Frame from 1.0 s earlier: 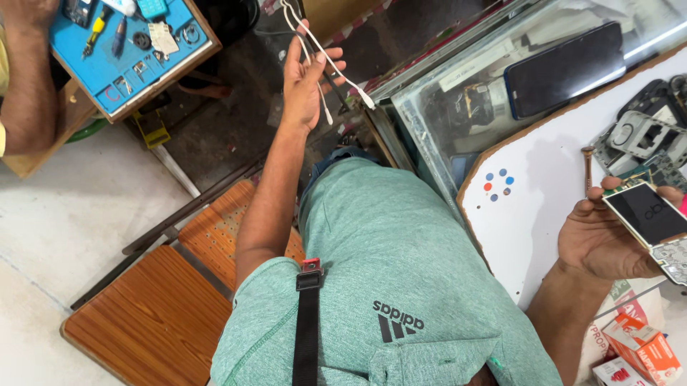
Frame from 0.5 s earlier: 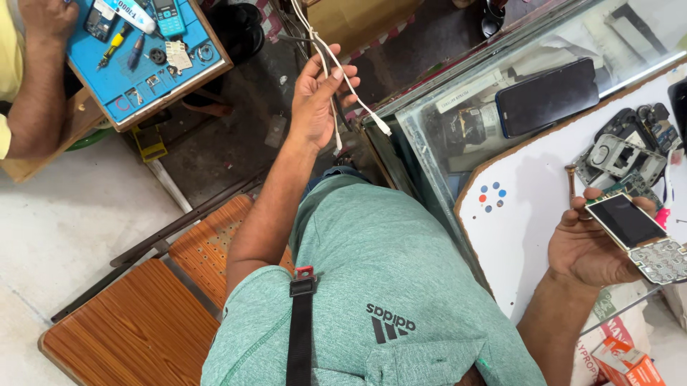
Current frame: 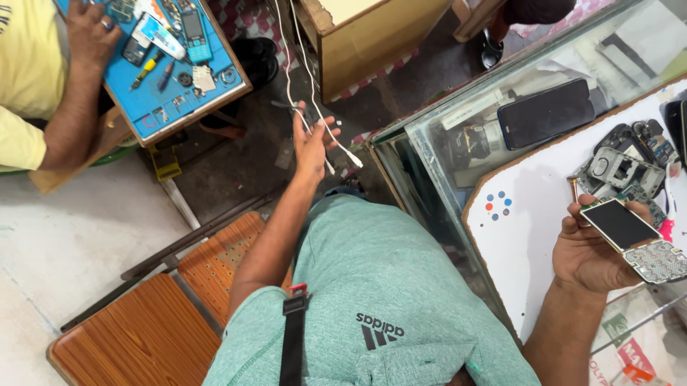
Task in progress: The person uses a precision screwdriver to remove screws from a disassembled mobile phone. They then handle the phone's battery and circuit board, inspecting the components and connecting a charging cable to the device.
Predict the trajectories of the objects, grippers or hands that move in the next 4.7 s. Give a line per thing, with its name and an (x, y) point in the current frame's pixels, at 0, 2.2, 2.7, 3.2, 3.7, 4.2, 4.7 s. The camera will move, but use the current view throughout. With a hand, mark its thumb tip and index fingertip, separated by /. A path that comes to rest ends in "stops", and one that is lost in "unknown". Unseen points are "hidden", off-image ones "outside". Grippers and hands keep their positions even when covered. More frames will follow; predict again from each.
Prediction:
disassembled keypad phone: (633, 238) hidden (650, 209) (564, 230) (549, 230) (590, 252) (590, 252)
white charging cable: (309, 80) (292, 165) (276, 117) (257, 63) outside outside outside
black cable with yellow USB plug: (290, 108) hidden (231, 175) (254, 170) (279, 114) outside outside
left hand: (321, 121)/(305, 104) (286, 190)/(297, 185) (252, 178)/(267, 174) (291, 172)/(250, 139) (334, 128)/(291, 77) outside outside
right hand: (645, 265)/(624, 214) (617, 150)/(583, 142) (662, 205)/(669, 185) (540, 233)/(564, 203) (539, 233)/(550, 193) (541, 259)/(563, 232) (545, 246)/(575, 241)

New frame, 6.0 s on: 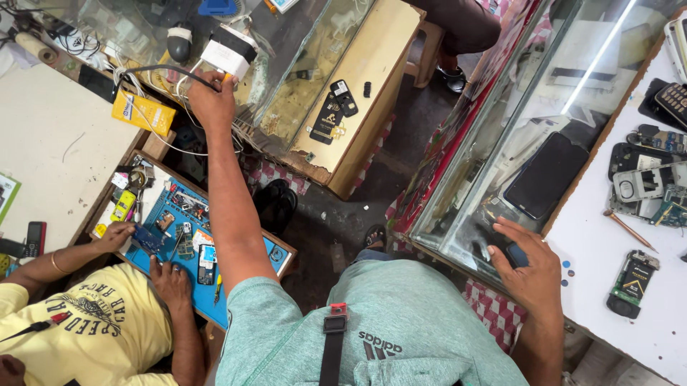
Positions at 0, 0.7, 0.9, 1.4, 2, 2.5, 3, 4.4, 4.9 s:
black cable with yellow USB plug: (166, 68) (185, 79) (180, 109) (263, 174) (378, 290) (403, 317) (354, 336) (422, 279) (448, 287)
small yellow plug cover: hidden hidden hidden hidden hidden (416, 294) (406, 370) (485, 295) (658, 261)
left hand: (235, 77)/(224, 78) (227, 86)/(220, 87) (222, 107)/(213, 107) (338, 184)/(326, 180) (422, 305)/(416, 303) (428, 360)/(416, 350) (353, 335)/(349, 342) (360, 283)/(356, 280) (311, 323)/(306, 322)
right hand: (490, 247)/(497, 226) (495, 248)/(502, 227) (498, 247)/(505, 227) (467, 246)/(470, 229) (430, 314)/(423, 298) (417, 285)/(404, 281) (405, 359)/(398, 364) (490, 283)/(484, 286) outside/(659, 232)

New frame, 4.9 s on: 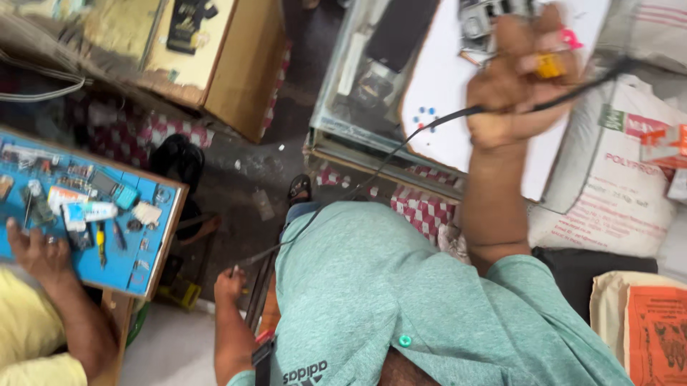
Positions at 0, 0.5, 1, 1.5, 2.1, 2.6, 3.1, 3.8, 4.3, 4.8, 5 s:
black cable with yellow USB plug: (370, 177) (390, 148) (337, 182) (192, 209) (241, 213) (230, 210) (230, 210) (237, 216) (217, 235) (215, 273) (235, 271)
small yellow plug cover: (550, 66) (493, 110) (447, 145) (331, 187) (311, 174) (307, 179) (308, 177) (315, 177) (315, 180) (320, 183) (323, 188)
left hand: (246, 261)/(241, 262) (183, 189)/(216, 158) (184, 174)/(222, 132) (224, 183)/(252, 128) (290, 174)/(291, 165) (282, 182)/(289, 188) (289, 188)/(291, 189) (299, 185)/(300, 182) (305, 191)/(302, 188) (313, 205)/(301, 194) (313, 204)/(300, 196)
right hand: (577, 53)/(550, 29) (559, 95)/(552, 98) (454, 135)/(448, 141) (333, 174)/(321, 166) (317, 166)/(307, 159) (307, 181)/(303, 166) (316, 178)/(307, 164) (319, 177)/(314, 164) (316, 183)/(312, 170) (321, 189)/(316, 170) (319, 186)/(317, 177)

